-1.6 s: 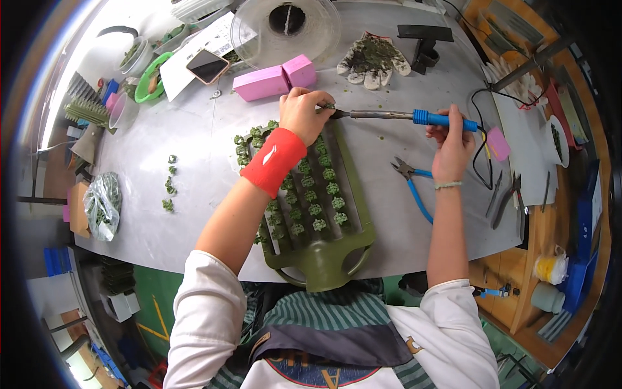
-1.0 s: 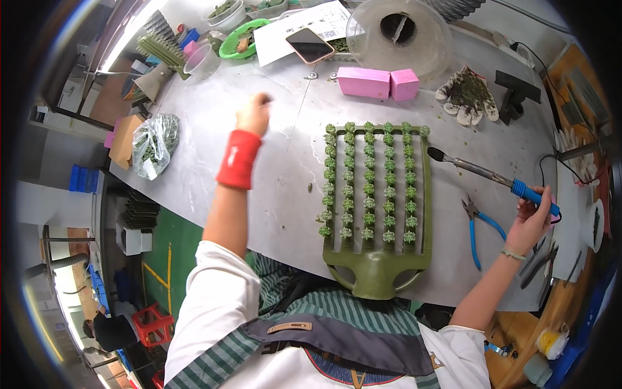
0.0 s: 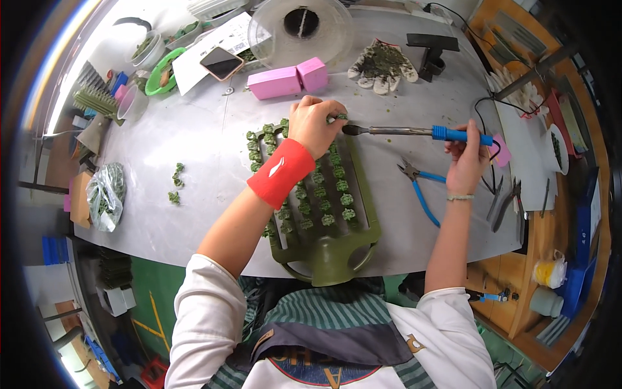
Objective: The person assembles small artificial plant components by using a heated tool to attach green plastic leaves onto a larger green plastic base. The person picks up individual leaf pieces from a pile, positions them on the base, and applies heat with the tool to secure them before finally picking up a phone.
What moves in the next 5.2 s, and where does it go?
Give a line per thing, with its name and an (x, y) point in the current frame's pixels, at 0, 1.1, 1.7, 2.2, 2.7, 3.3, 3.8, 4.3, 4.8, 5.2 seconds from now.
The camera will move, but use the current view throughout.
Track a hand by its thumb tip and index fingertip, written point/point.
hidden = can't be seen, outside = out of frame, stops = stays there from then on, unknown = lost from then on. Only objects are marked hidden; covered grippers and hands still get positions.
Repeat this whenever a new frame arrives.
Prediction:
blue-handled soldering iron: (420, 131) (433, 142) (428, 139) (437, 149) (438, 151) (432, 150) (437, 155) (442, 161) (445, 164) (436, 160)
small green plastic leaf piece: (180, 167) (182, 154) (346, 129) stops
small green plastic leaf piece: (176, 175) (176, 175) (176, 175) (176, 175) (187, 173) (343, 140) (347, 141) stops
small green plastic leaf piece: (179, 183) (179, 183) (179, 183) (179, 183) (179, 183) (179, 183) (179, 183) (185, 184) (293, 150) (351, 152)
left hand: (343, 123)/(342, 111) (189, 157)/(181, 155) (350, 136)/(352, 123) (340, 131)/(337, 118) (186, 170)/(176, 173) (347, 146)/(350, 131) (347, 147)/(348, 134) (185, 178)/(179, 187) (292, 158)/(300, 145) (355, 159)/(355, 147)
right hand: (473, 124)/(460, 131) (490, 133)/(479, 138) (479, 130)/(467, 137) (493, 138)/(481, 144) (498, 140)/(484, 147) (488, 139)/(475, 147) (494, 143)/(481, 151) (502, 148)/(490, 151) (505, 153)/(492, 158) (491, 148)/(478, 156)

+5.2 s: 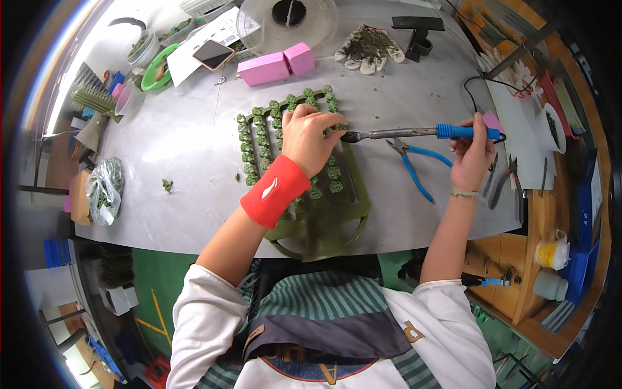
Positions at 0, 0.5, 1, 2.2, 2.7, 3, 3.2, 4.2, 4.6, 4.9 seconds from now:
blue-handled soldering iron: (424, 132) (440, 140) (435, 144) (435, 145) (430, 146) (446, 152) (440, 152) (433, 150) (444, 154) (476, 52)
small green plastic leaf piece: (166, 183) (166, 183) (168, 181) (322, 137) (347, 140) stops
small green plastic leaf piece: (168, 188) (168, 188) (168, 188) (168, 188) (168, 188) (168, 188) (188, 182) (348, 153) stops
left hand: (342, 135)/(342, 123) (349, 135)/(347, 121) (166, 184)/(171, 173) (327, 146)/(332, 131) (346, 146)/(348, 134) (316, 132)/(314, 119) (194, 153)/(199, 142) (349, 159)/(351, 146) (348, 158)/(350, 146) (341, 157)/(340, 136)
right hand: (479, 118)/(467, 127) (497, 126)/(484, 133) (497, 126)/(486, 130) (495, 129)/(482, 135) (486, 132)/(473, 140) (502, 135)/(489, 143) (503, 134)/(491, 139) (489, 134)/(476, 142) (505, 139)/(489, 146) (514, 62)/(502, 64)

